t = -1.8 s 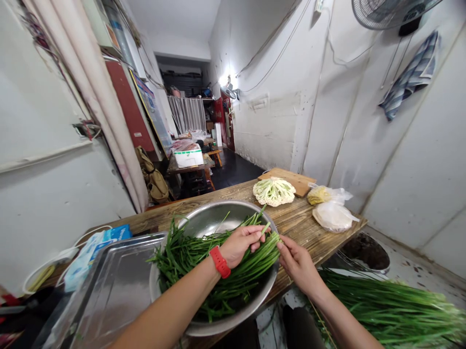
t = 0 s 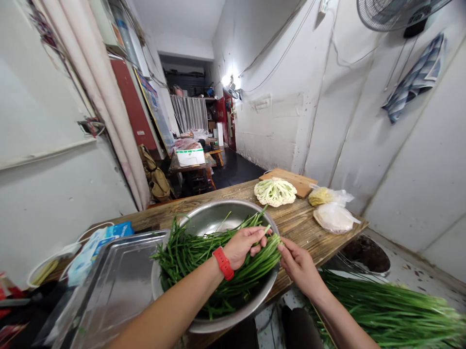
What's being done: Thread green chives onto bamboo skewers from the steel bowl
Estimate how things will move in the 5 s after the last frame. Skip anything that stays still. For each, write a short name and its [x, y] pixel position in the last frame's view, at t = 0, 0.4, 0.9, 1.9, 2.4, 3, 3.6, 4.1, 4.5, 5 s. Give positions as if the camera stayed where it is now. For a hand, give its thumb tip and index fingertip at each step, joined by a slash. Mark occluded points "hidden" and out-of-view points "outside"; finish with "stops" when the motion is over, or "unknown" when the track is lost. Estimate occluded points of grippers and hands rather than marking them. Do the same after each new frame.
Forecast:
bunch of skewered green chives: [253, 269] [254, 269] [254, 271] [255, 273] [258, 277] [258, 269] [250, 261] stops
thin bamboo skewer: [280, 240] [280, 241] [280, 243] [287, 266] [288, 272] [292, 262] [284, 251] [287, 253] [281, 241] [282, 240]
green chive stalk: hidden hidden hidden hidden hidden hidden [244, 226] [247, 234] [244, 227] [249, 234]
left hand: [266, 229]/[273, 234] [266, 230]/[273, 237] [270, 238]/[268, 249] [278, 251]/[282, 258] [278, 260]/[283, 261] [264, 231]/[265, 228] [260, 219]/[259, 223] [262, 232]/[263, 235] [261, 219]/[265, 213] [270, 222]/[273, 227]
right hand: [279, 248]/[269, 241] [277, 248]/[268, 242] [279, 251]/[270, 248] [291, 276]/[286, 285] [287, 279]/[285, 292] [287, 265]/[280, 255] [280, 239]/[275, 231] stops

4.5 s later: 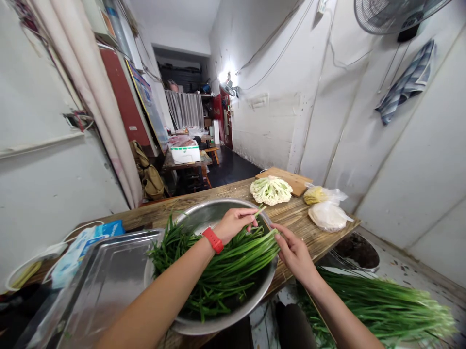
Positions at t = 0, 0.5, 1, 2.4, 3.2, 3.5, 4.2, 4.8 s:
bunch of skewered green chives: [245, 258] [246, 260] [246, 260] [248, 272] [246, 262] stops
thin bamboo skewer: [277, 239] [277, 238] [277, 238] [286, 267] [276, 239] stops
left hand: [257, 217]/[261, 211] [266, 221]/[269, 225] [265, 222]/[268, 227] [259, 233]/[260, 234] [262, 223]/[265, 233] [261, 221]/[266, 227] stops
right hand: [276, 236]/[270, 227] [278, 239]/[272, 229] [277, 241]/[272, 229] [284, 267]/[278, 253] [276, 241]/[269, 230] stops

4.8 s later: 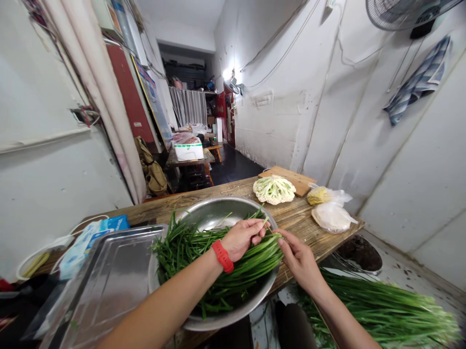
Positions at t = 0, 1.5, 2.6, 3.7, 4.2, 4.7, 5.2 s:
thin bamboo skewer: [279, 239] [289, 264] [281, 235] [280, 237] [283, 244] [290, 255] [287, 247]
left hand: [266, 222]/[270, 227] [262, 233]/[263, 234] [267, 220]/[271, 222] [269, 223]/[272, 227] [273, 235]/[273, 237] [257, 220]/[258, 222] [263, 237]/[268, 226]
right hand: [280, 243]/[272, 232] [289, 268]/[283, 251] [279, 232]/[272, 222] [280, 235]/[271, 226] [282, 243]/[276, 229] [287, 256]/[282, 242] [286, 247]/[281, 236]

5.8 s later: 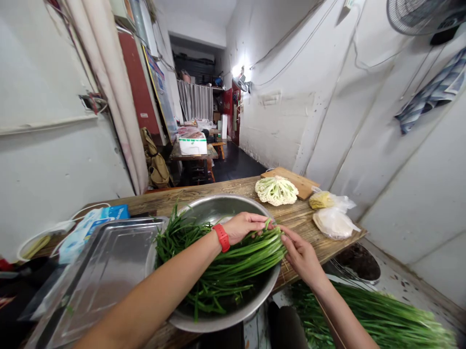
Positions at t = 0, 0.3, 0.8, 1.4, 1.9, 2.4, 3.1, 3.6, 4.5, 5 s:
left hand: [268, 226]/[274, 224] [269, 224]/[274, 226] [270, 226]/[274, 230] [269, 224]/[274, 227] [270, 225]/[275, 231] [271, 224]/[273, 231] [271, 224]/[274, 231] [273, 235]/[269, 244] [265, 238]/[267, 239] [270, 239]/[273, 244]

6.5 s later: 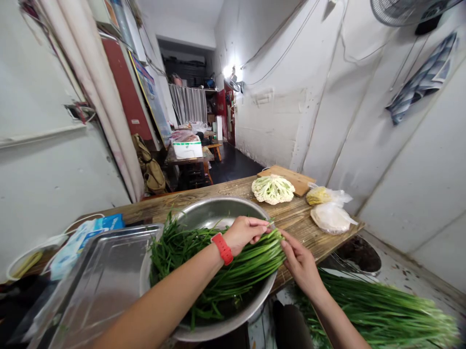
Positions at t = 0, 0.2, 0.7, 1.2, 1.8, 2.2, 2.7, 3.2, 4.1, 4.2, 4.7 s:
bunch of skewered green chives: [248, 263] [248, 263] [248, 264] [248, 264] [248, 265] [248, 265] [247, 266] [247, 266] [238, 261] [239, 256] [252, 274]
thin bamboo skewer: [282, 243] [281, 243] [282, 244] [281, 244] [281, 244] [281, 244] [281, 245] [281, 245] [273, 241] [274, 238] [296, 279]
left hand: [269, 229]/[271, 226] [271, 228]/[272, 225] [271, 226]/[272, 230] [270, 227]/[272, 232] [271, 226]/[272, 232] [272, 227]/[273, 232] [273, 229]/[275, 232] [273, 236]/[273, 244] [264, 237]/[272, 232] [262, 229]/[270, 219] [244, 216]/[241, 218]
right hand: [282, 244]/[276, 228] [282, 244]/[276, 228] [281, 245]/[275, 228] [281, 245]/[274, 229] [280, 245]/[274, 228] [281, 246]/[274, 230] [280, 247]/[274, 230] [281, 245]/[277, 228] [274, 247]/[265, 247] [275, 242]/[266, 242] [297, 293]/[288, 287]

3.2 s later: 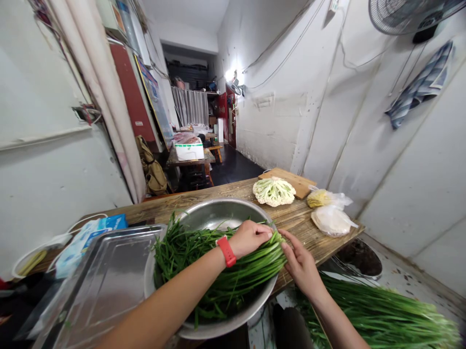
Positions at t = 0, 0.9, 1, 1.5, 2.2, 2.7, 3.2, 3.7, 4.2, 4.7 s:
bunch of skewered green chives: [250, 266] [242, 261] [242, 256] [254, 274] [251, 265] [252, 266] stops
thin bamboo skewer: [283, 246] [275, 242] [277, 238] [298, 279] [286, 246] stops
left hand: [276, 236]/[276, 244] [267, 237]/[274, 233] [265, 230]/[273, 221] [246, 218]/[243, 219] [269, 227]/[274, 225] [272, 224]/[274, 228] stops
right hand: [283, 246]/[279, 229] [277, 247]/[267, 248] [278, 243]/[269, 243] [299, 293]/[290, 287] [285, 249]/[278, 234] stops

